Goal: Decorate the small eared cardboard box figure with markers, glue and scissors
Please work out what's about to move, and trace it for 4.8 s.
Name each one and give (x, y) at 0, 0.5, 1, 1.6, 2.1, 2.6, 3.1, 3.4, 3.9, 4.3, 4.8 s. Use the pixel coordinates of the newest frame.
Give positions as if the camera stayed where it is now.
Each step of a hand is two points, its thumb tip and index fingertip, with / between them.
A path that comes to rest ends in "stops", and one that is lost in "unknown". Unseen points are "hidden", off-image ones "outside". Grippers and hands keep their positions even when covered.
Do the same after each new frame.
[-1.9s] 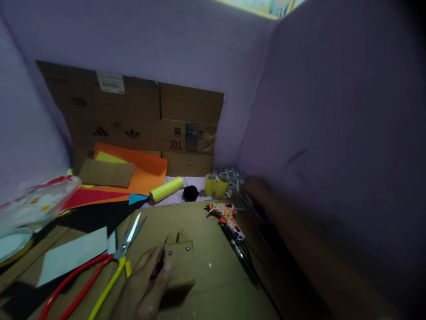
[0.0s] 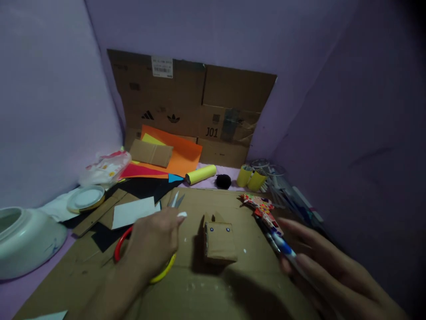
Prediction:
small eared cardboard box figure: (220, 242) (220, 242) (234, 254) (243, 272) (243, 267) (250, 277) (247, 279) (245, 276) (238, 260) (240, 261) (242, 266)
white marker with blue tip: (293, 260) (282, 235) (280, 236) (302, 257) (286, 265) (308, 281) (287, 293) (281, 269) (326, 272) (308, 250) (296, 265)
small white marker cap: (182, 215) (186, 231) stops
left hand: (178, 217)/(176, 226) (204, 266)/(207, 215) (231, 275)/(226, 235) (227, 282)/(233, 256) (224, 282)/(232, 261) (232, 289)/(241, 263) (235, 295)/(237, 258) (231, 288)/(237, 260) (224, 276)/(232, 246) (225, 276)/(233, 247) (228, 277)/(234, 254)
right hand: (294, 252)/(279, 230) (280, 236)/(265, 204) (284, 229)/(281, 213) (298, 257)/(295, 252) (276, 259)/(277, 258) (296, 280)/(302, 276) (268, 285)/(268, 285) (277, 269)/(269, 260) (330, 239)/(303, 224) (292, 248)/(278, 243) (262, 253)/(260, 258)

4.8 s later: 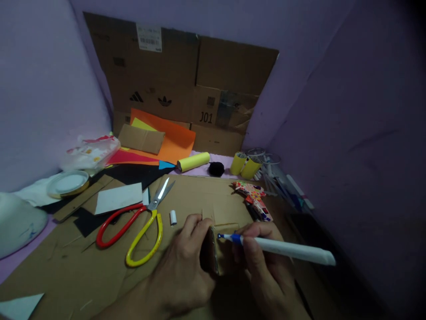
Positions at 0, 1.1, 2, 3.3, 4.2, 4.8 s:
small eared cardboard box figure: (226, 250) (223, 242) (216, 256) (216, 255) (207, 260) (217, 251)
white marker with blue tip: (280, 248) (250, 247) (243, 254) (242, 253) (235, 270) (247, 255)
left hand: (212, 260)/(218, 238) (202, 249)/(205, 211) (203, 237)/(196, 228) (192, 242)/(198, 237) (190, 241)/(188, 249) (172, 219)/(172, 226)
right hand: (246, 237)/(243, 242) (221, 272)/(232, 225) (215, 287)/(222, 233) (214, 288)/(221, 235) (210, 284)/(215, 247) (212, 280)/(227, 235)

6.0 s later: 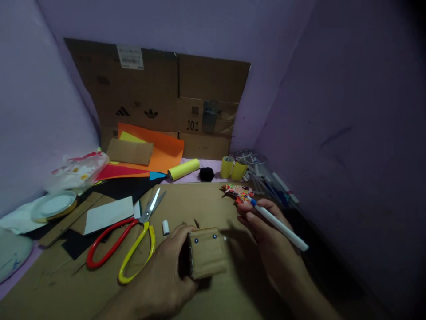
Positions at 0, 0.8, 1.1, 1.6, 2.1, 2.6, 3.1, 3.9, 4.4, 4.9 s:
small eared cardboard box figure: (207, 253) (210, 262) (211, 256) (213, 262) stops
white marker with blue tip: (278, 225) (255, 243) (278, 221) (257, 240) (252, 240) (249, 240) (249, 240) (247, 244) stops
left hand: (198, 275)/(206, 238) (181, 281)/(204, 240) (187, 277)/(204, 231) (190, 292)/(204, 242) (191, 291)/(204, 243) (190, 293)/(205, 243) (191, 292)/(205, 242) (192, 289)/(205, 247) stops
right hand: (246, 213)/(256, 205) (221, 243)/(230, 228) (245, 217)/(242, 211) (226, 242)/(218, 245) (222, 242)/(216, 242) (220, 243)/(213, 244) (218, 243)/(212, 242) (217, 246)/(209, 245) stops

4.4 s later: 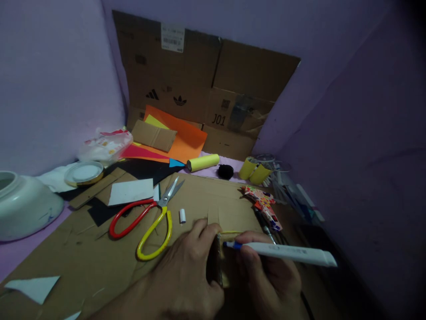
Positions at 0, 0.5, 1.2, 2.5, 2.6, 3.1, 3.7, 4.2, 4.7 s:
small eared cardboard box figure: (230, 261) (230, 261) (231, 262) (231, 261) (232, 261) (229, 249) (226, 258) (227, 261) (230, 250)
white marker with blue tip: (281, 252) (281, 252) (281, 254) (282, 253) (292, 253) (256, 256) (249, 268) (247, 271) (257, 256)
left hand: (209, 280)/(224, 241) (209, 279)/(224, 240) (210, 281)/(226, 239) (210, 279)/(225, 240) (208, 280)/(226, 240) (208, 269)/(224, 220) (202, 242)/(217, 243) (207, 250)/(217, 243) (206, 268)/(214, 212)
right hand: (242, 249)/(236, 244) (242, 247)/(235, 245) (241, 251)/(236, 246) (245, 247)/(238, 244) (252, 243)/(244, 240) (222, 280)/(237, 222) (224, 283)/(230, 234) (223, 284)/(229, 237) (225, 277)/(238, 226)

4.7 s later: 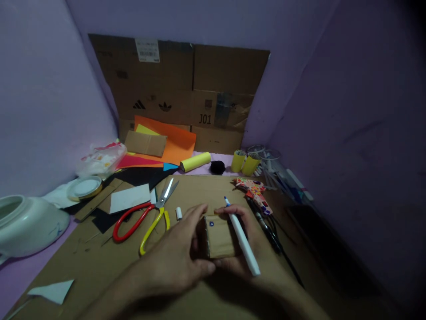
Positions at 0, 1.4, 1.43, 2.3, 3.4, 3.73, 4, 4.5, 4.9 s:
small eared cardboard box figure: (220, 236) (223, 247) stops
white marker with blue tip: (242, 237) (258, 257) (258, 256) (257, 255) (260, 255) (260, 256) (272, 251) (264, 253) (265, 249)
left hand: (201, 256)/(205, 205) (205, 268)/(218, 217) (205, 268)/(217, 217) (205, 270)/(218, 217) (206, 271)/(218, 216) (205, 270)/(218, 216) (203, 268)/(216, 216) stops
right hand: (215, 259)/(224, 214) (230, 239)/(226, 247) (230, 239)/(226, 247) (227, 235)/(223, 246) (227, 234)/(226, 245) (228, 234)/(226, 245) (239, 230)/(234, 244) (231, 233)/(229, 247) (233, 231)/(231, 246)

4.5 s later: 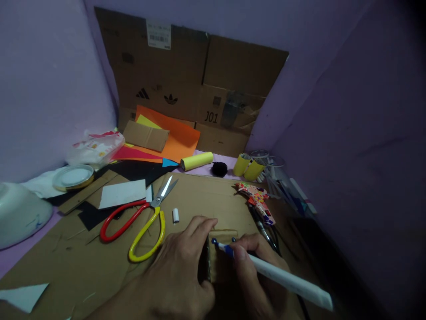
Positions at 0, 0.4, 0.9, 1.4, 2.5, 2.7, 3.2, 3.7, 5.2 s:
small eared cardboard box figure: (222, 257) (223, 257) (222, 257) (223, 257) (216, 250) stops
white marker with blue tip: (275, 274) (276, 269) (275, 269) (278, 270) (302, 251) (296, 248) (287, 248) (285, 247) (282, 246)
left hand: (198, 283)/(219, 224) (199, 280)/(220, 223) (199, 283)/(220, 225) (197, 283)/(220, 225) (210, 263)/(219, 228) (209, 261)/(220, 230) stops
right hand: (237, 246)/(232, 261) (239, 243)/(234, 260) (237, 244)/(234, 261) (242, 241)/(237, 258) (264, 233)/(252, 238) (258, 232)/(250, 237) (249, 234)/(243, 239) (248, 232)/(240, 236) (246, 233)/(239, 239)

